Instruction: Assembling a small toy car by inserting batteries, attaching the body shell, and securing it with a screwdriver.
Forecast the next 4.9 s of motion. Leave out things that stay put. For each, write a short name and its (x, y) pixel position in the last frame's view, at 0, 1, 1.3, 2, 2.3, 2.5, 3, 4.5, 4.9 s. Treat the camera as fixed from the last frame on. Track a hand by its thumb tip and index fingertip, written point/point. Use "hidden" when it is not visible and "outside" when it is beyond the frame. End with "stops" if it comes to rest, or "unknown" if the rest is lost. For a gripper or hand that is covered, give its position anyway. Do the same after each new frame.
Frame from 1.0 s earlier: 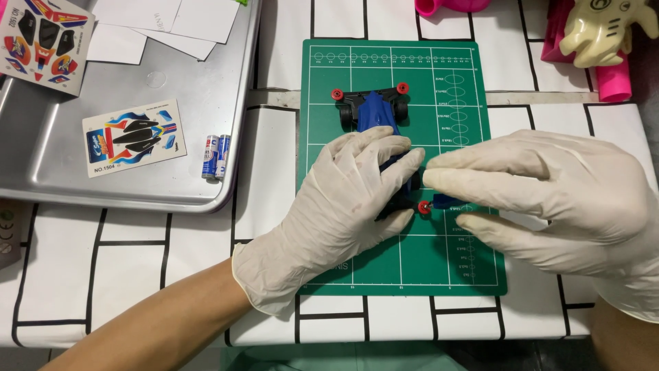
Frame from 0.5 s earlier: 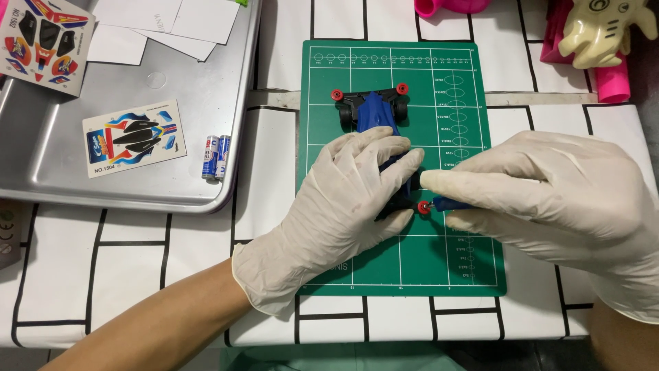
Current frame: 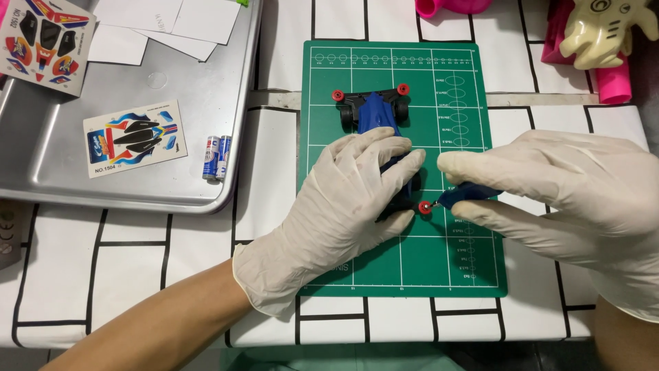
blue-handled screwdriver: (465, 194) (524, 130) (532, 129) (525, 113) (491, 117) (474, 129) (415, 84) (393, 125) (389, 118)
left hand: (409, 210)/(418, 151) (222, 80)/(227, 40) (100, 134)/(129, 106) (149, 110)/(160, 72) (285, 129)/(270, 49) (346, 162)/(343, 92) (334, 148)/(314, 81) (338, 146)/(314, 68) (332, 141)/(308, 63)
right hand: (461, 205)/(446, 156) (521, 136)/(526, 103) (526, 125)/(523, 127) (536, 113)/(525, 119) (496, 127)/(527, 53) (477, 134)/(500, 78) (420, 86)/(443, 19) (390, 134)/(410, 77) (391, 130)/(412, 65)

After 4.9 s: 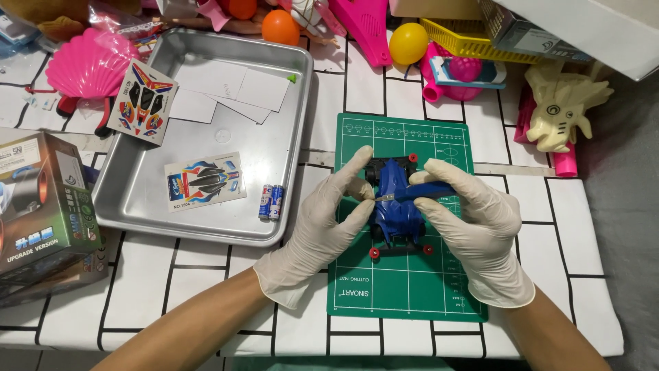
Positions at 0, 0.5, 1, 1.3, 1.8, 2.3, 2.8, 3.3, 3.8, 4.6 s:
blue-handled screwdriver: (416, 192) (423, 190) (427, 186) (431, 159) (396, 138) (389, 141) (387, 143) (384, 141) (382, 139) (379, 139)
left hand: (370, 198)/(364, 151) (375, 202)/(365, 155) (370, 199)/(356, 149) (362, 183)/(342, 134) (361, 191)/(344, 135) (365, 192)/(347, 137) stops
right hand: (416, 198)/(433, 162) (421, 197)/(443, 162) (425, 194)/(448, 157) (432, 164)/(450, 125) (391, 135)/(389, 104) (385, 140)/(379, 110) (383, 142)/(377, 112) (378, 142)/(370, 113) (373, 139)/(364, 107) (367, 151)/(369, 119)

